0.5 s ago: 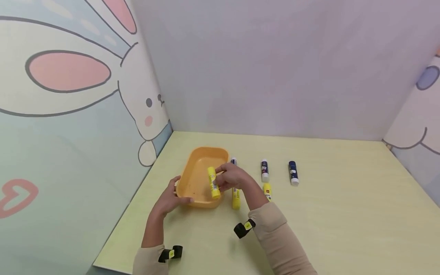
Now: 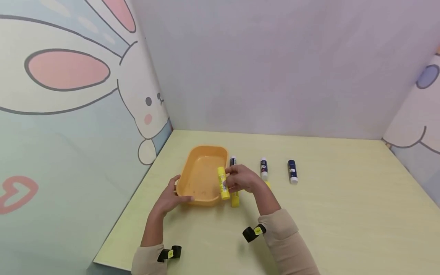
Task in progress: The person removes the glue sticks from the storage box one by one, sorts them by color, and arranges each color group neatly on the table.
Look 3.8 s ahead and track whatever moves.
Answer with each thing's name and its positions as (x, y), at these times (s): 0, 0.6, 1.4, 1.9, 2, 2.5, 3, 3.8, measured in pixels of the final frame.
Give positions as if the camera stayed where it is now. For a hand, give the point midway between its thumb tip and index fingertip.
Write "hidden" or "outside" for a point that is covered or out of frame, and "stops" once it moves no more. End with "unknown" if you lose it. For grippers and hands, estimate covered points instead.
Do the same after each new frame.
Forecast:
yellow glue stick: (223, 183) (237, 187) (254, 194) (267, 196) (270, 197) (286, 199) (297, 201) (298, 203)
right hand: (224, 180) (238, 184) (255, 191) (269, 193) (272, 194) (289, 197) (302, 199) (303, 201)

